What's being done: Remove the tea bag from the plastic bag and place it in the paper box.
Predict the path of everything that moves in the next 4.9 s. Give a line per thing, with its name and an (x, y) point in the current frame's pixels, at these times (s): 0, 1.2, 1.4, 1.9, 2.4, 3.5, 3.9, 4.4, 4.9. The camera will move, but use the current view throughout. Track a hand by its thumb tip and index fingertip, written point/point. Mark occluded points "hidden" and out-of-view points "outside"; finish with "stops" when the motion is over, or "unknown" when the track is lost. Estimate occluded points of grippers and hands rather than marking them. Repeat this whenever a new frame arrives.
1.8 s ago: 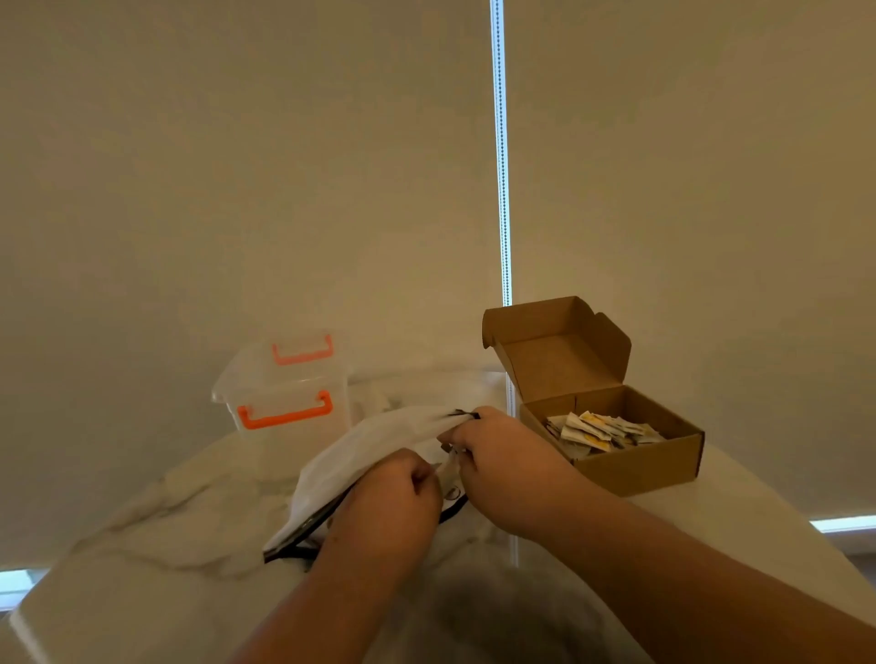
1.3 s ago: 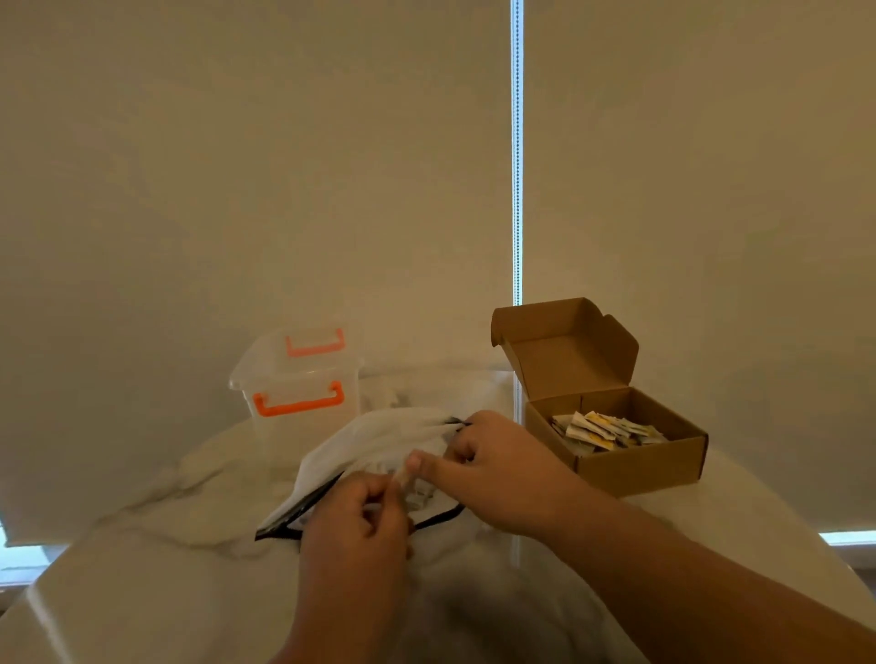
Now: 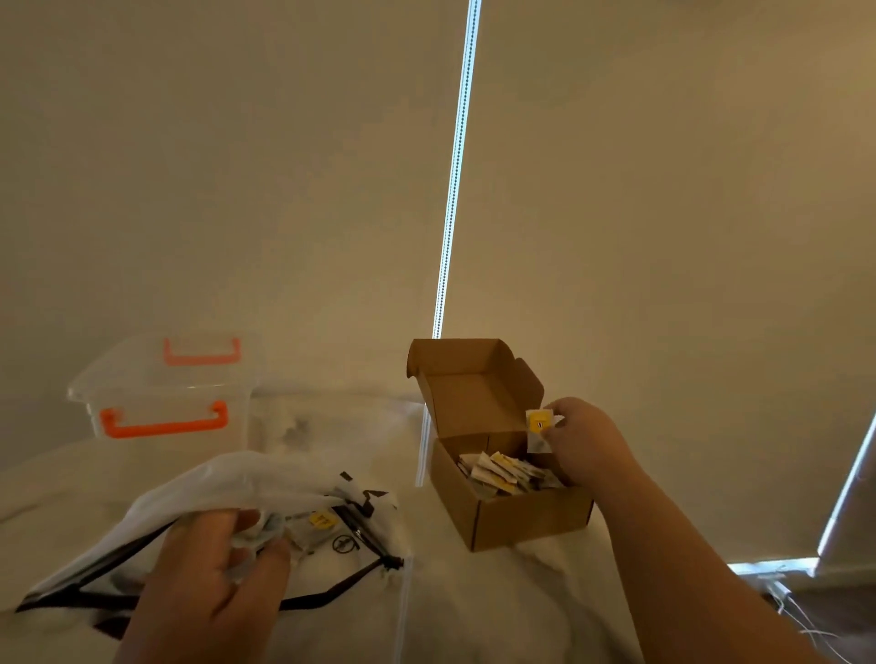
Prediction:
white plastic bag with black trim: (246, 513) (212, 502) (230, 504) (227, 512) (241, 499) (252, 520) (253, 510) (246, 501) (235, 494)
tea bag with yellow tag: (315, 526) (315, 526) (315, 526) (304, 539) (300, 523) (541, 419) (537, 447) (537, 454) (536, 463)
left hand: (294, 545)/(283, 506) (280, 511)/(294, 482) (308, 530)/(311, 495) (296, 546)/(294, 527) (308, 534)/(300, 528) (318, 535)/(307, 494) (303, 526)/(305, 498) (278, 512)/(296, 512) (292, 507)/(311, 491)
right hand: (549, 425)/(544, 417) (345, 529)/(305, 513) (336, 531)/(299, 509) (337, 527)/(292, 510) (312, 498)/(323, 501) (547, 404)/(541, 402) (544, 435)/(539, 436) (524, 414)/(523, 411) (325, 521)/(319, 525)

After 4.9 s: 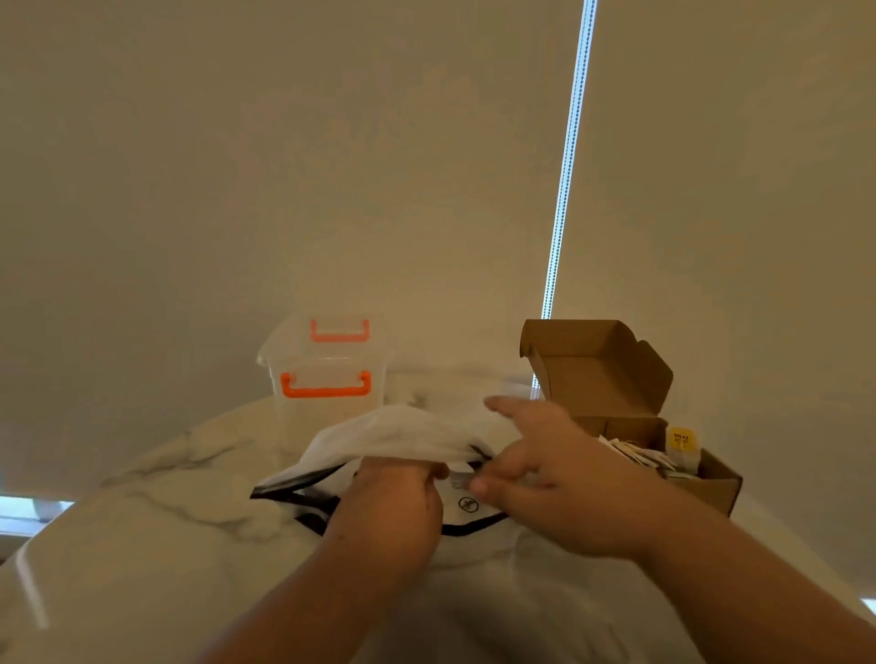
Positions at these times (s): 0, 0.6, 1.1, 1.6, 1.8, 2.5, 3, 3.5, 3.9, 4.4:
white plastic bag with black trim: (383, 452) (387, 462) (391, 458) (396, 461) (402, 465) (402, 462) (399, 457) (373, 461) (345, 464) (319, 467)
tea bag with yellow tag: hidden (435, 505) (433, 483) (481, 491) (571, 446) (663, 429) (652, 437) (635, 449) stops
left hand: (431, 468)/(444, 455) (426, 513)/(422, 514) (436, 484)/(421, 450) (478, 481)/(450, 466) (454, 473)/(455, 475) (417, 434)/(436, 441) (385, 412)/(415, 409) (382, 424)/(399, 432) (334, 505)/(338, 493) (315, 506)/(319, 483)
right hand: (471, 479)/(461, 484) (469, 465)/(461, 478) (458, 464)/(461, 472) (470, 479)/(485, 495) (568, 429)/(571, 441) (678, 416)/(670, 419) (595, 388)/(592, 386) (432, 480)/(417, 454) (412, 498)/(394, 477) (403, 516)/(393, 490)

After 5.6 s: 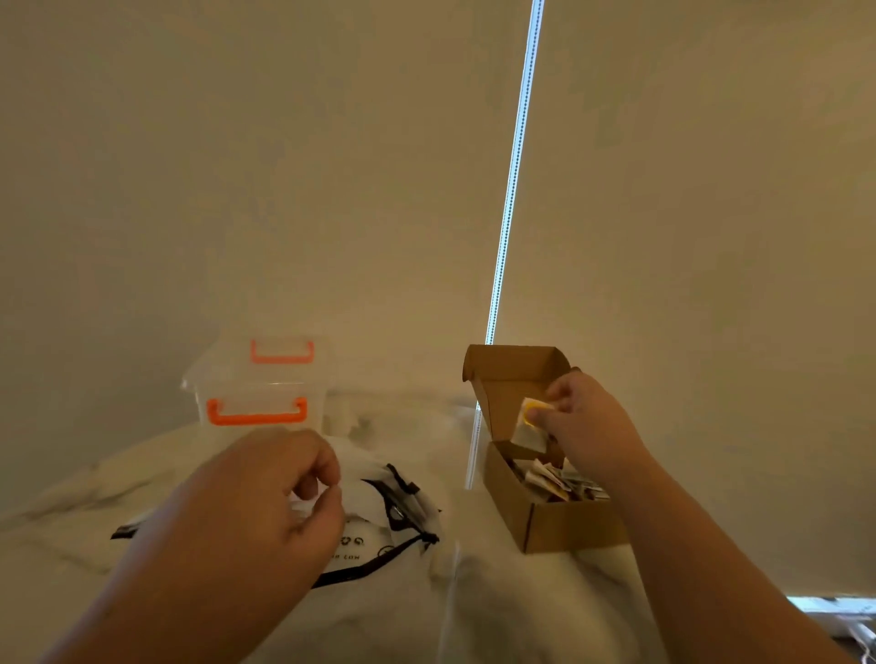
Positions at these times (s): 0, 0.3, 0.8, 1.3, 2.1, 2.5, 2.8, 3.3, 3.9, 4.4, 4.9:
white plastic bag with black trim: (349, 520) (333, 523) (320, 506) (333, 488) (317, 498) (313, 503) (329, 511) (329, 512) (313, 517) (304, 520) (310, 512)
tea bag with yellow tag: (532, 424) (525, 472) (531, 483) (540, 496) stops
white tea bag: hidden hidden hidden hidden (294, 545) (348, 481) (528, 418) (521, 468) hidden hidden hidden
left hand: (343, 492)/(340, 489) (307, 521)/(339, 462) (268, 487)/(315, 411) (273, 504)/(319, 494) (253, 489)/(306, 433) (253, 470)/(298, 425) (265, 472)/(302, 430) (268, 474)/(302, 431) (273, 512)/(313, 414) (237, 626)/(278, 455) (243, 549)/(276, 444)
right hand: (530, 408)/(542, 399) (526, 467)/(525, 464) (427, 415)/(430, 432) (298, 524)/(281, 529) (288, 573)/(291, 557) (362, 492)/(378, 486) (537, 424)/(538, 405) (532, 459)/(515, 467) (365, 516)/(328, 528) (286, 577)/(273, 553) (298, 583)/(282, 557)

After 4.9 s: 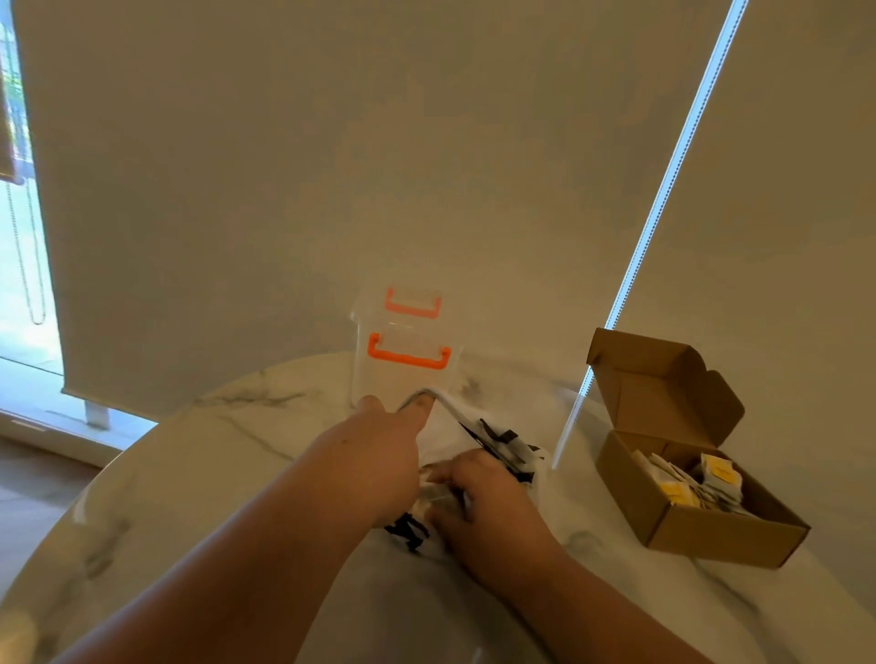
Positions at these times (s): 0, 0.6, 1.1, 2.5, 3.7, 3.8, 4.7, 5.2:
white plastic bag with black trim: (454, 449) (461, 443) (461, 445) (488, 456) (462, 469) (458, 472) (485, 461) (484, 480)
white tea bag: hidden hidden (441, 483) (646, 459) hidden hidden hidden hidden
white tea bag: hidden hidden hidden hidden hidden hidden (460, 508) (533, 458)
left hand: (397, 465)/(429, 383) (413, 446)/(436, 358) (416, 447)/(439, 360) (446, 442)/(462, 353) (412, 536)/(440, 398) (423, 545)/(435, 401) (460, 459)/(484, 384) (454, 526)/(471, 381)
right hand: (434, 507)/(422, 481) (442, 493)/(440, 503) (445, 483)/(429, 485) (658, 452)/(655, 476) (451, 508)/(448, 487) (445, 512)/(445, 489) (454, 513)/(450, 524) (540, 457)/(538, 448)

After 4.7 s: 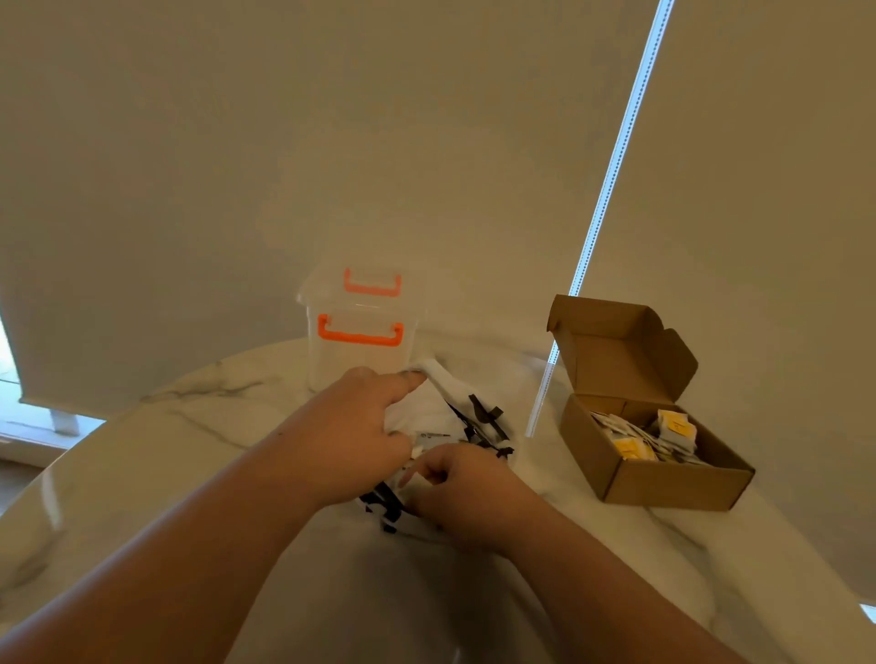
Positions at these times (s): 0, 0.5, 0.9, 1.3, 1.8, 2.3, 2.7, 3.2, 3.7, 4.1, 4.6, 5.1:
white plastic bag with black trim: (435, 431) (434, 449) (449, 446) (449, 448) (426, 447) (441, 434) (445, 429) (456, 428) (456, 447) (487, 456) (475, 450) (468, 421)
white tea bag: (415, 479) (481, 424) (653, 427) (655, 436) hidden hidden hidden hidden hidden hidden hidden hidden
tea bag with yellow tag: hidden hidden hidden hidden hidden hidden (400, 487) (412, 497) (502, 423) (658, 430) (657, 436) (657, 443)
left hand: (410, 431)/(431, 355) (406, 497)/(418, 352) (416, 478)/(426, 350) (411, 470)/(427, 351) (385, 493)/(412, 357) (373, 470)/(421, 358) (394, 474)/(426, 358) (415, 463)/(442, 352) (417, 427)/(451, 356) (423, 432)/(479, 375) (419, 443)/(459, 356) (407, 407)/(464, 351)
right hand: (410, 485)/(405, 495) (487, 423)/(487, 414) (647, 412)/(645, 416) (673, 421)/(646, 423) (485, 434)/(450, 432) (386, 491)/(367, 497) (400, 501)/(418, 500) (413, 493)/(415, 497) (513, 428)/(510, 411) (663, 442)/(658, 437) (622, 382)/(621, 409) (438, 466)/(438, 473)

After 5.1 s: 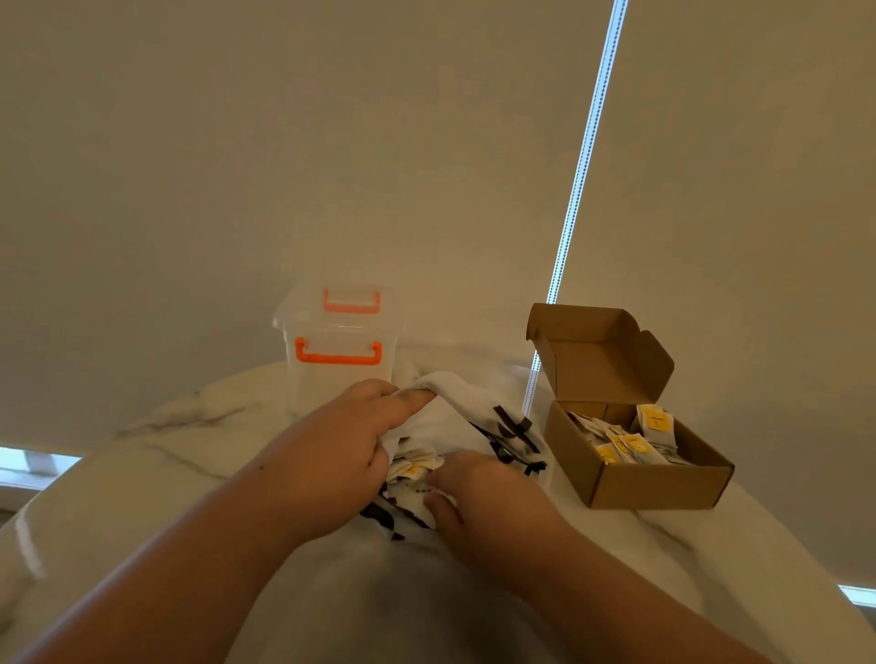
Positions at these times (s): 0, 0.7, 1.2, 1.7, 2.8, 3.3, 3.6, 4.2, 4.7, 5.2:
white plastic bag with black trim: (449, 438) (447, 416) (431, 439) (429, 432) (422, 447) (442, 465) (440, 463) (429, 464) (437, 437) (437, 435)
white tea bag: hidden hidden hidden hidden (458, 450) (645, 417) (634, 439) hidden hidden hidden
left hand: (388, 428)/(441, 368) (371, 408)/(442, 368) (357, 451)/(365, 430) (349, 432)/(373, 394) (358, 426)/(384, 371) (373, 430)/(396, 376) (373, 429)/(395, 371) (374, 446)/(405, 379) (380, 477)/(414, 415) (372, 464)/(399, 426)
right hand: (424, 485)/(424, 492) (402, 473)/(391, 448) (377, 462)/(373, 463) (381, 451)/(379, 468) (490, 443)/(467, 430) (665, 423)/(654, 419) (644, 435)/(626, 435) (477, 463)/(444, 455) (424, 460)/(419, 431) (415, 460)/(407, 452)

